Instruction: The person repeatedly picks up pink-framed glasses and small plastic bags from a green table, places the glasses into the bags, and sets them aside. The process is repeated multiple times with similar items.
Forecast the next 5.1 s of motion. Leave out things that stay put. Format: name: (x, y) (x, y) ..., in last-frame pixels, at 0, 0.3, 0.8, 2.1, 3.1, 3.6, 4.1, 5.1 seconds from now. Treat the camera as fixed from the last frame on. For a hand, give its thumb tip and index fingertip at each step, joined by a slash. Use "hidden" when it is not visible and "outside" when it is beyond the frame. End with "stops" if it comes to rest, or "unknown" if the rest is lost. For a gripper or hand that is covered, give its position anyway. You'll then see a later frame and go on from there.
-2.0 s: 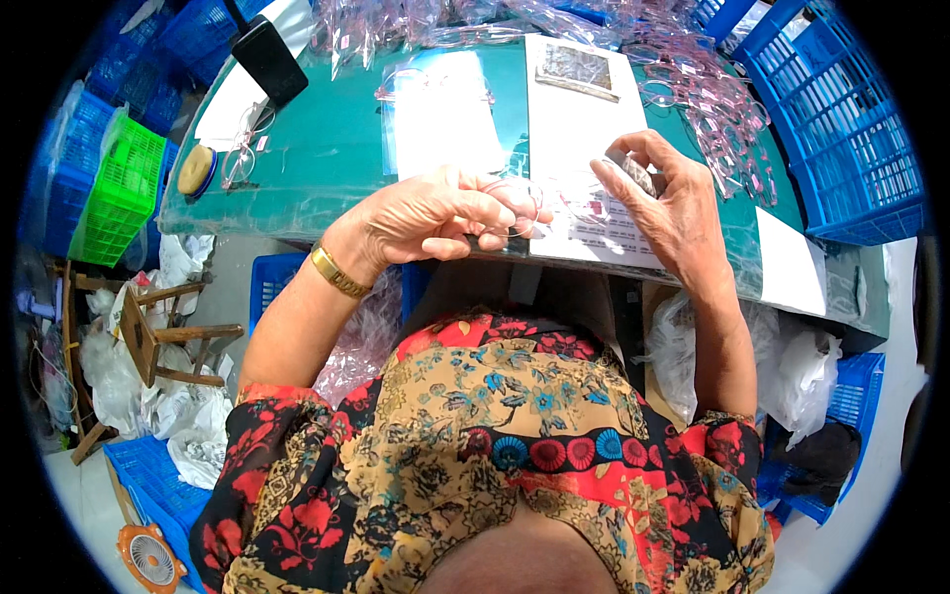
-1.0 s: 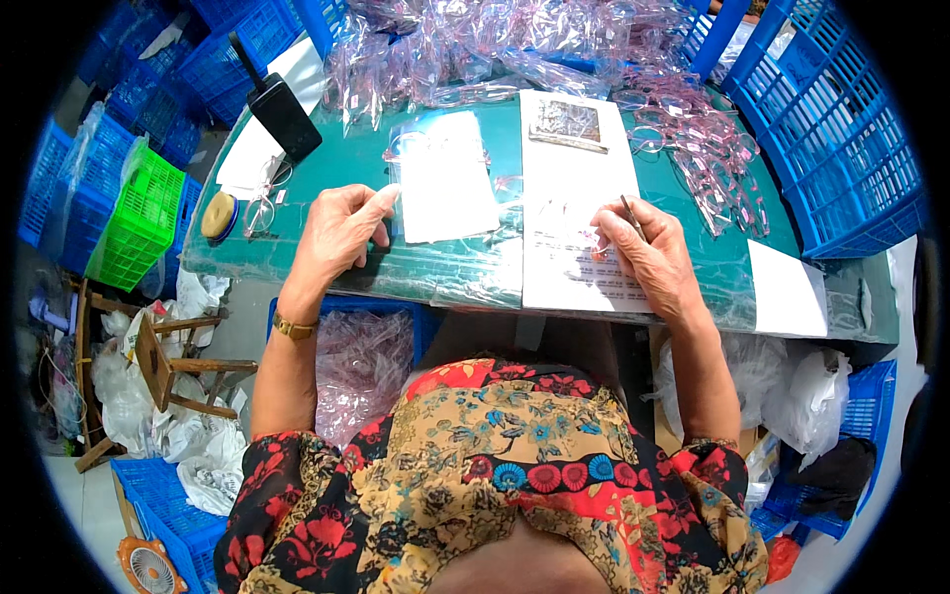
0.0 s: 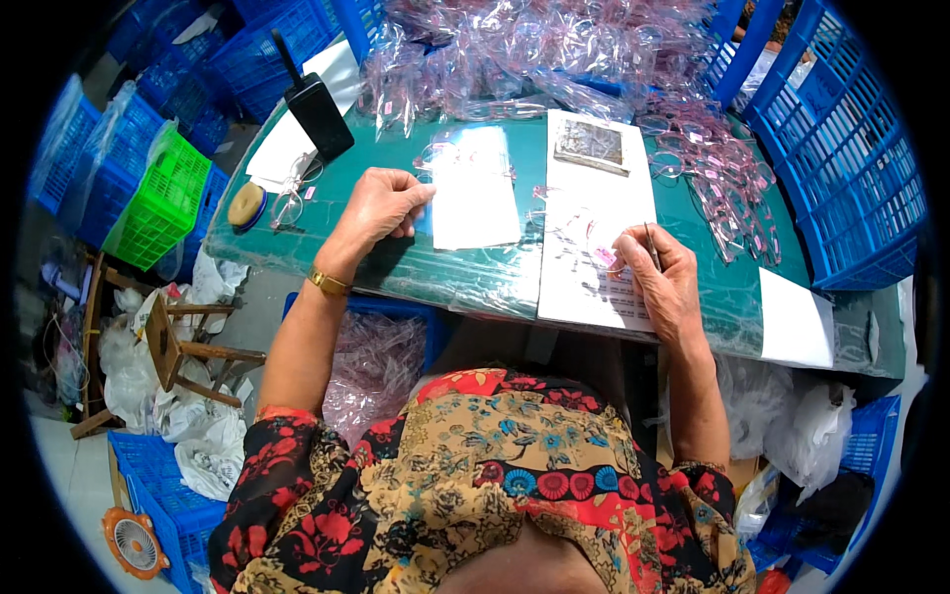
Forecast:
pink-framed glasses: (583, 244) (581, 249) (551, 256) (560, 286) (565, 285) (556, 307) (565, 301) (501, 302)
small clear plastic bag: (472, 190) (462, 192) (471, 232) (528, 261) (548, 267) (551, 299) (563, 312) (506, 322)
metal tweezers: (653, 247) (648, 258) (612, 265) (623, 340) (625, 340) (614, 338) (621, 329) (573, 345)
left hand: (433, 185)/(424, 207) (415, 178)/(412, 211) (430, 205)/(459, 218) (523, 250)/(538, 285) (538, 236)/(566, 237) (546, 248)/(571, 253) (568, 277)/(590, 285) (447, 201)/(471, 238)
right hand: (623, 240)/(619, 252) (621, 250)/(617, 256) (588, 261)/(589, 253) (590, 324)/(623, 272) (591, 317)/(625, 269) (567, 346)/(612, 277) (573, 333)/(615, 260) (553, 341)/(526, 300)

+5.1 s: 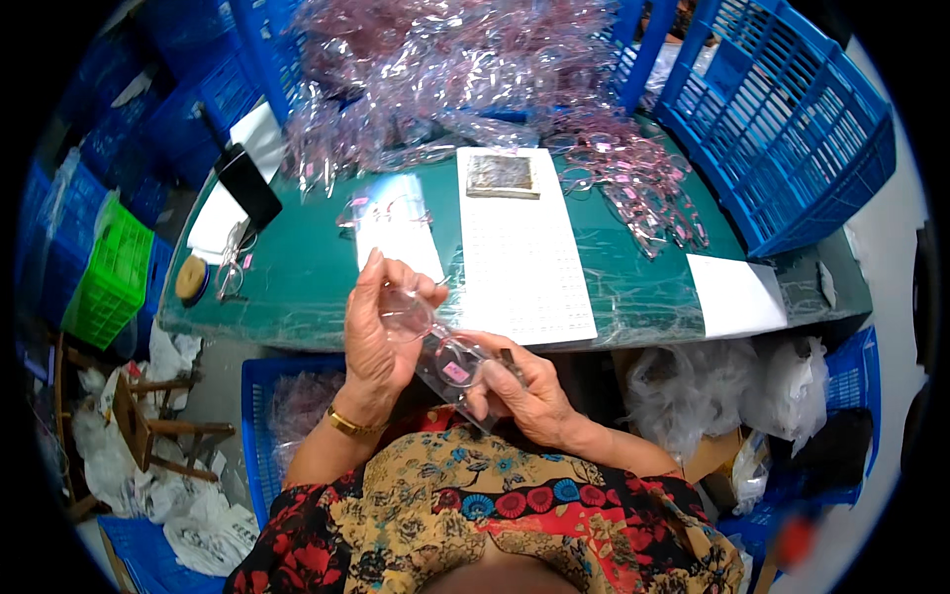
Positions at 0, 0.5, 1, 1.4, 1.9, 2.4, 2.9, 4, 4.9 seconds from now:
pink-framed glasses: (432, 339) (259, 379) hidden hidden hidden hidden hidden hidden hidden
small clear plastic bag: (439, 356) (262, 384) hidden hidden hidden hidden hidden hidden hidden
metal tweezers: (509, 367) (559, 351) (621, 217) (614, 229) (617, 228) (613, 229) (565, 217) (511, 211) (510, 212)
bunch of pink-framed glasses: (582, 148) (582, 148) (582, 148) (582, 148) (595, 139) (529, 151) (512, 171) (507, 189) (507, 189)
pink-framed glasses: hidden hidden hidden hidden hidden hidden (495, 202) (486, 319) (489, 313)
left hand: (368, 254)/(394, 284) (239, 328)/(248, 329) (480, 201)/(472, 177) (591, 185)/(568, 126) (586, 164)/(578, 131) (505, 170)/(506, 127) (481, 169)/(465, 171) (452, 284)/(468, 321) (442, 277)/(470, 312)
right hand: (487, 366)/(458, 333) (543, 366)/(504, 336) (605, 206)/(589, 204) (604, 229)/(590, 212) (606, 227)/(591, 210) (599, 224)/(587, 218) (577, 205)/(580, 224) (508, 201)/(527, 210) (503, 211)/(524, 208)

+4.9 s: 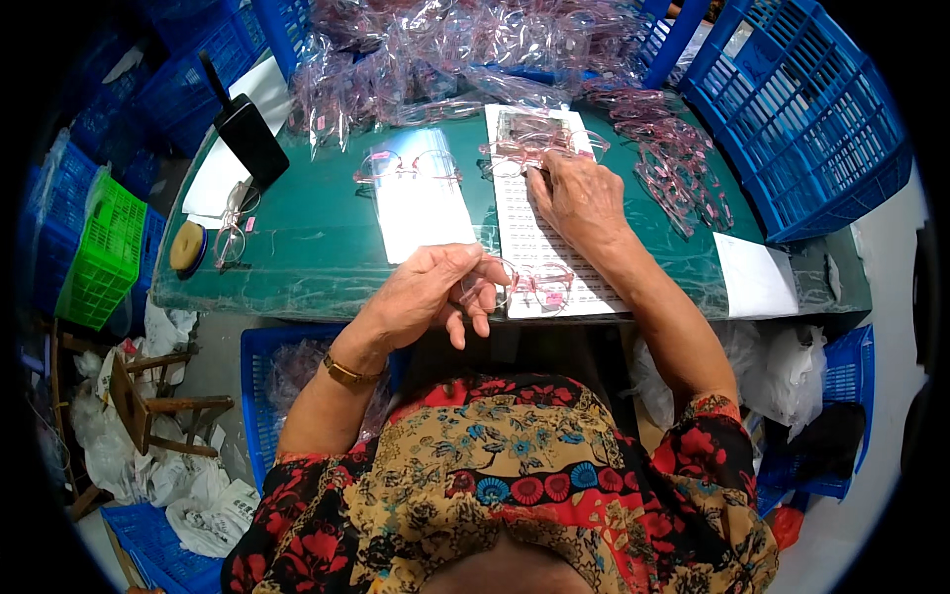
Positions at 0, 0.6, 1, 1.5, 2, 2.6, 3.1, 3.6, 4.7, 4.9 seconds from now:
metal tweezers: (537, 175) (543, 175) (533, 276) (541, 273) (539, 273) (590, 241) (588, 240) (608, 231) stops
pink-framed glasses: (522, 282) (517, 273) (513, 267) (516, 264) (516, 265) (518, 260) (517, 262) (546, 246) stops
small clear plastic bag: (422, 198) (422, 198) (422, 198) (422, 198) (422, 198) (422, 198) (422, 198) (422, 198) (404, 217) (370, 223)
left hand: (473, 242)/(500, 280) (475, 241)/(507, 268) (480, 246)/(512, 262) (479, 246)/(509, 261) (482, 247)/(511, 261) (489, 273)/(506, 261) (482, 274)/(495, 263) (386, 207)/(386, 217) (371, 205)/(353, 240) (340, 198)/(337, 243)
right hand: (531, 174)/(552, 172) (526, 176)/(549, 184) (517, 280)/(538, 282) (521, 276)/(543, 276) (521, 278)/(542, 278) (553, 243)/(571, 238) (559, 244)/(552, 245) (578, 233)/(573, 238) stops

